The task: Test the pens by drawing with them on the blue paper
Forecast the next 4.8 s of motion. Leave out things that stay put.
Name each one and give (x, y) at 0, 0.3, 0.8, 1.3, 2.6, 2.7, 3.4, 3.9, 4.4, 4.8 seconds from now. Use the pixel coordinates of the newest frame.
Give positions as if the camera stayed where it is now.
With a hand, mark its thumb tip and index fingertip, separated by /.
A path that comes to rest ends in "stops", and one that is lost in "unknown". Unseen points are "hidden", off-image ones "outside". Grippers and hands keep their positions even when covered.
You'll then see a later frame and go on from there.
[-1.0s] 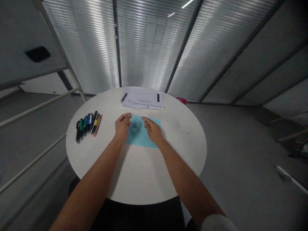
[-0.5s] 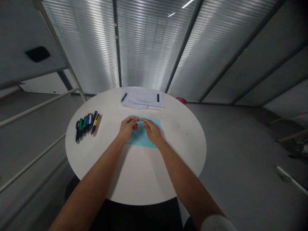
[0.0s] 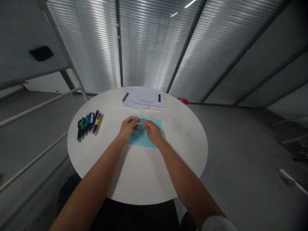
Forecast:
left hand: (139, 119)/(139, 120) (140, 120)/(140, 122) (141, 121)/(140, 123) (142, 121)/(140, 124) (137, 124)/(137, 119) (136, 125)/(134, 120) (137, 122)/(138, 122) (141, 120)/(141, 120) (140, 119)/(139, 121) (141, 121)/(140, 121)
right hand: (145, 124)/(140, 120) (144, 125)/(139, 121) (143, 125)/(140, 121) (144, 125)/(141, 122) (147, 124)/(145, 121) (147, 124)/(146, 121) (146, 124)/(146, 118) (145, 123)/(142, 120) (144, 124)/(140, 120) (144, 124)/(140, 121)

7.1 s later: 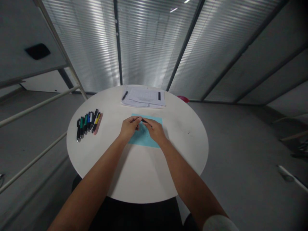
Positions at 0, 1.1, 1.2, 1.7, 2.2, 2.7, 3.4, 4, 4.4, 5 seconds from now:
white pen with black grip: (146, 122) (145, 122) (146, 122) (146, 122) (146, 123) (145, 122) (144, 123) (148, 119) (152, 116) (157, 120)
left hand: (142, 119)/(142, 119) (138, 116)/(139, 116) (139, 117)/(139, 116) (138, 117)/(139, 116) (138, 117)/(139, 116) (138, 116)/(136, 118) (137, 115)/(136, 116) (137, 115)/(137, 115) (141, 118)/(140, 117) (141, 129)/(142, 119)
right hand: (144, 123)/(141, 120) (146, 122)/(144, 124) (146, 122)/(144, 123) (145, 123)/(144, 123) (144, 123)/(144, 123) (144, 122)/(142, 124) (143, 124)/(142, 124) (156, 118)/(152, 117) (166, 113)/(155, 113) (172, 113)/(160, 120)

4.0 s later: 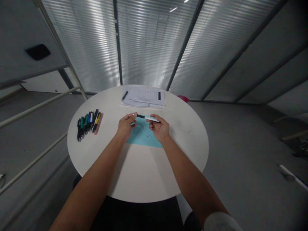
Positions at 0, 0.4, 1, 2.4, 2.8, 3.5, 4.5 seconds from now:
white pen with black grip: (148, 119) (152, 116) (157, 119) (156, 120) (155, 124) (158, 122) (166, 117)
left hand: (137, 115)/(137, 115) (141, 118)/(140, 117) (141, 129)/(142, 118) (139, 128)/(139, 125) stops
right hand: (156, 118)/(152, 116) (166, 113)/(155, 113) (172, 112)/(160, 120) (155, 113)/(151, 119) (148, 126)/(147, 129) (152, 124)/(150, 129) (163, 116)/(166, 111)

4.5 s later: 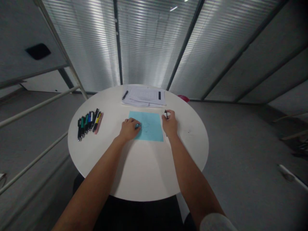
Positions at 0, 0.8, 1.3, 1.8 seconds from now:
white pen with black grip: (167, 116) (181, 120) (183, 121) (184, 127)
right hand: (164, 116)/(166, 111) (181, 123)/(181, 118) (183, 122)/(184, 117) (157, 123)/(154, 121)

